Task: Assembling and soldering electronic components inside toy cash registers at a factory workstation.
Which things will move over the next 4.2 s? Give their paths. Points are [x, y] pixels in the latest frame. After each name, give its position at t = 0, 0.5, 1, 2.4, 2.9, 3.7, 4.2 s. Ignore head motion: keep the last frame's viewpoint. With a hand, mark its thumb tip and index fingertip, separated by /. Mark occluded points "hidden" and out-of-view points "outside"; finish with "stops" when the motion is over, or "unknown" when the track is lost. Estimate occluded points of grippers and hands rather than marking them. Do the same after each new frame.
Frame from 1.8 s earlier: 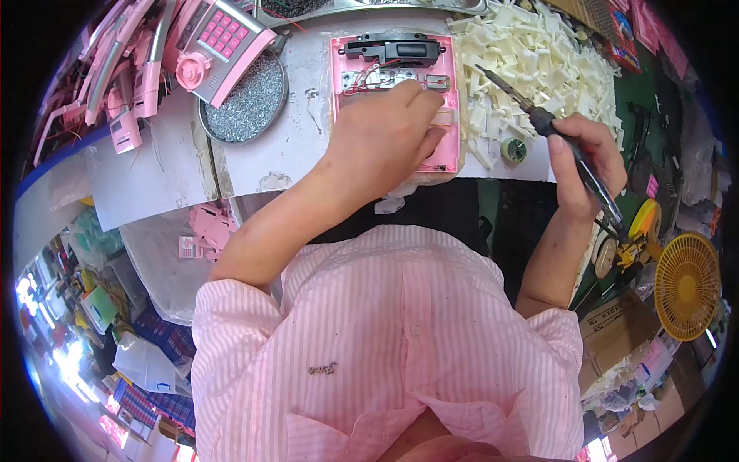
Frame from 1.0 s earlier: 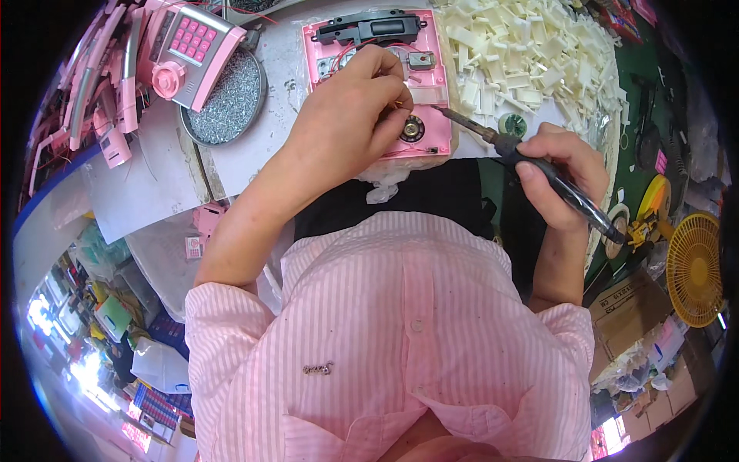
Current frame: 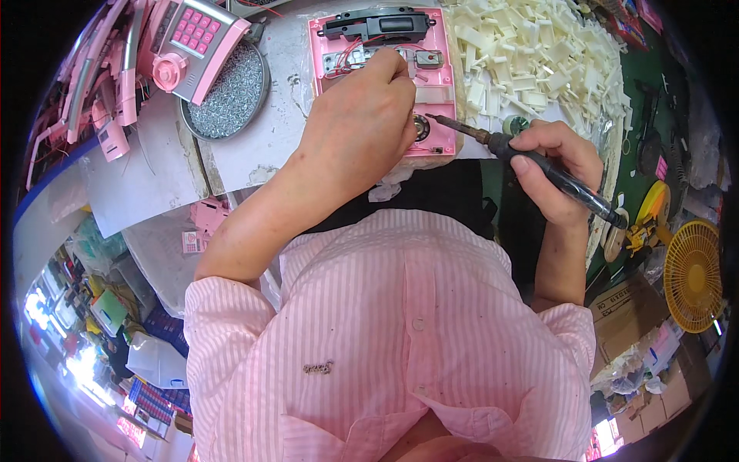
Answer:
black soldering iron: [527, 162] [545, 155] [535, 165] [608, 187] [677, 229] hidden hidden
left hand: [402, 113]/[401, 103] [411, 103]/[416, 89] [411, 113]/[415, 102] [408, 128]/[421, 118] [396, 131]/[415, 112] [405, 73]/[421, 52] [378, 73]/[383, 56]
right hand: [512, 160]/[516, 143] [537, 156]/[544, 135] [523, 164]/[528, 146] [606, 187]/[616, 176] [681, 199]/[681, 200] [461, 112]/[469, 96] [440, 63]/[458, 64]

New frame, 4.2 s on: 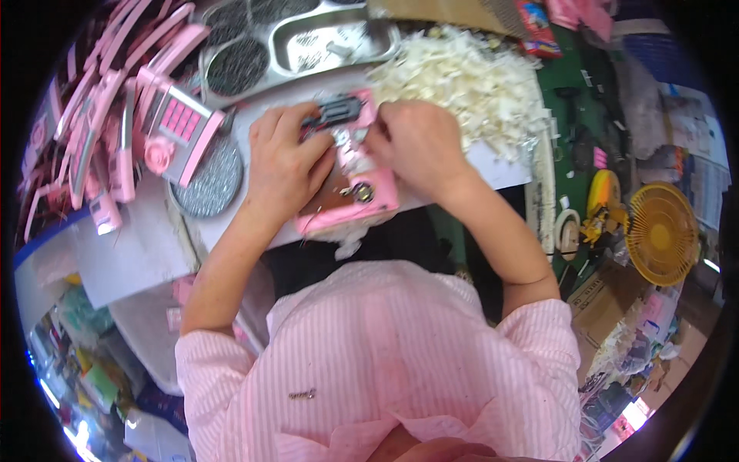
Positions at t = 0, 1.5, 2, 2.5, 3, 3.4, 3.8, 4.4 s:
pink plastic back cover: hidden hidden [304, 118] [339, 148] [334, 156] stops
gray electric screwdriver: hidden hidden hidden hidden hidden hidden outside [300, 179]
left hand: [329, 149]/[331, 135] [329, 206]/[353, 139] [285, 149]/[301, 119] [324, 186]/[281, 134] [300, 211]/[283, 173] [218, 174]/[212, 174] [224, 171]/[214, 177] [312, 199]/[305, 194]

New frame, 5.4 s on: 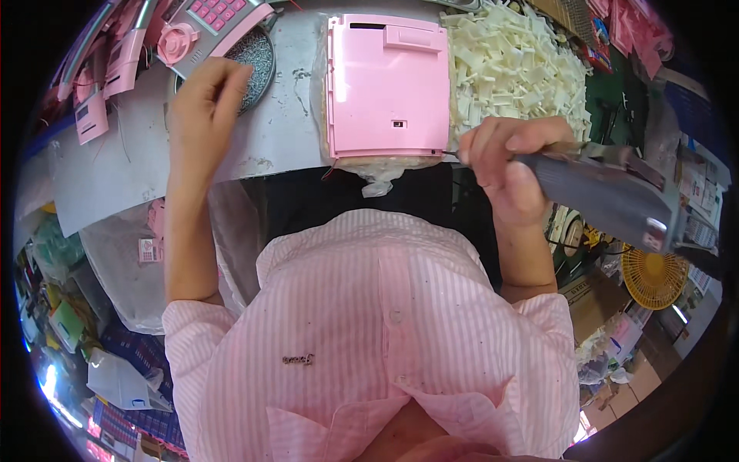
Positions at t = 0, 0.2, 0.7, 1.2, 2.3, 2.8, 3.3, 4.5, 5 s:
gray electric screwdriver: [583, 187] [577, 195] [646, 211] [650, 221] [639, 126] [625, 63] outside outside outside
left hand: [246, 73]/[237, 82] [348, 135]/[341, 125] [429, 166]/[434, 154] [432, 168]/[436, 155] [420, 116]/[420, 109] [337, 62]/[333, 49] [230, 79]/[225, 79] [345, 108]/[337, 98] [349, 116]/[335, 108]
right hand: [513, 177]/[517, 142] [491, 181]/[499, 146] [634, 256]/[642, 191] [637, 265]/[646, 204] [606, 123]/[592, 59] [574, 42]/[563, 2] outside [547, 39]/outside [479, 25]/outside

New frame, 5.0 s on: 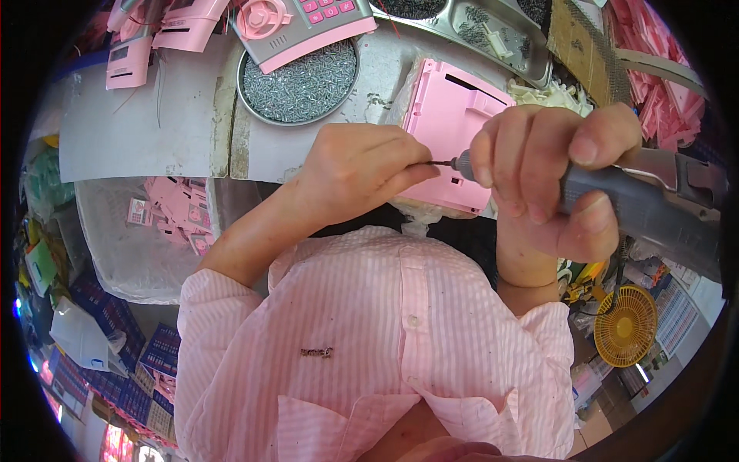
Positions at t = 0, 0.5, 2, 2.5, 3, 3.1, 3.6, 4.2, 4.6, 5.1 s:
pink plastic back cover: [455, 133] [455, 133] [455, 133] [455, 133] [455, 133] [455, 133] [455, 133] [463, 153] [159, 199] hidden
gray electric screwdriver: [618, 196] [597, 68] [596, 115] [557, 80] [597, 208] [591, 226] [541, 239] [674, 329] [662, 302] [676, 187]
left hand: [423, 164]/[415, 153] [393, 149]/[387, 143] [385, 103]/[372, 90] [340, 87]/[327, 86] [408, 156]/[401, 149] [409, 160]/[400, 153] [349, 134]/[368, 97] [505, 111]/[515, 91] [154, 241]/[142, 235] [140, 107]/[89, 108]
right hand: [606, 228]/[593, 145] [541, 47]/[529, 7] [541, 105]/[515, 55] [465, 88]/[461, 58] [548, 203]/[522, 137] [543, 215]/[521, 150] [444, 229]/[462, 186] [643, 366]/[667, 331] [669, 338]/[684, 304] [659, 187]/[653, 109]

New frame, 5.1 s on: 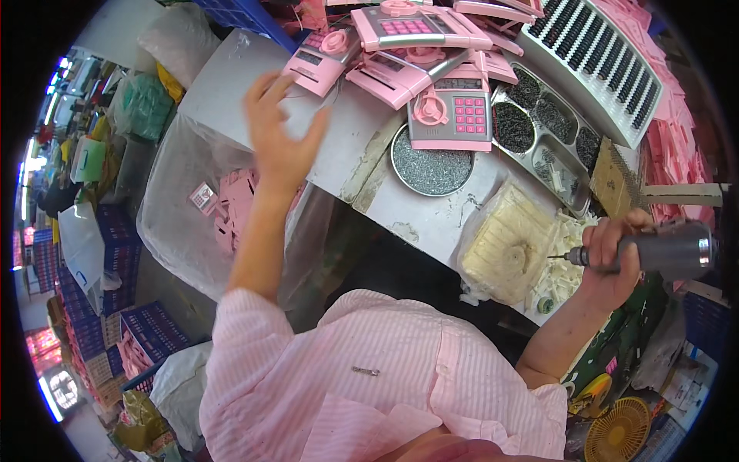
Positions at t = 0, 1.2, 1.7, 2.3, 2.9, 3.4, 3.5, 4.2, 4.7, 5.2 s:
gray electric screwdriver: [649, 251] hidden hidden hidden hidden hidden hidden hidden hidden [647, 156]
pink toy panel with circuit board and loose wires: [418, 27] [507, 233] [511, 241] stops
left hand: [322, 111]/[292, 77] [476, 243]/[482, 194] [474, 267]/[495, 232] [504, 278]/[510, 274] [496, 286]/[504, 281] [490, 287]/[499, 281] [489, 289]/[498, 284] [472, 292]/[486, 288] [432, 294]/[433, 289] [458, 275]/[464, 264]
right hand: [635, 251]/[635, 209] [527, 268]/[540, 239] [532, 268]/[539, 248] [511, 302]/[521, 279] [512, 305]/[520, 297] [511, 297]/[516, 292] [513, 301]/[518, 294] [488, 307]/[501, 282] [464, 271]/[473, 268] [620, 189]/[619, 188]

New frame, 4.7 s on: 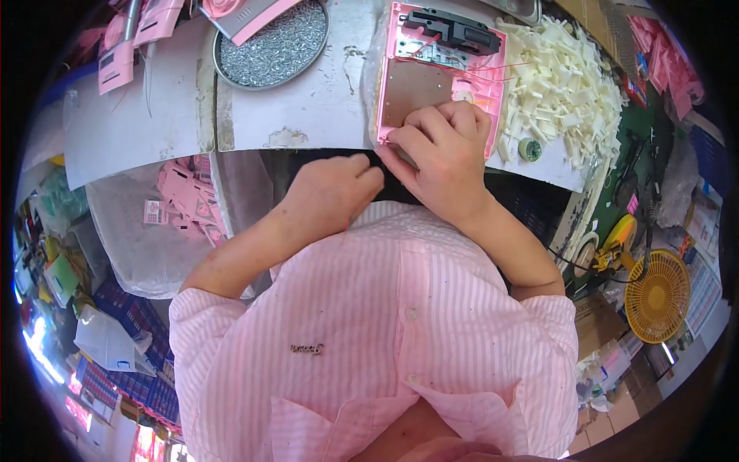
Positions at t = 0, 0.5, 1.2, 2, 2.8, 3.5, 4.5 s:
white plastic latch piece: hidden hidden hidden hidden [588, 75] [519, 121] [559, 118]
small metal spring: hidden hidden hidden hidden hidden [474, 100] [546, 106]
left hand: [370, 189]/[367, 183] [386, 154]/[386, 138] [389, 155]/[384, 140] [377, 153]/[390, 136] outside [471, 95]/[483, 104] [465, 108]/[457, 102]
right hand: [391, 146]/[401, 138] outside unknown

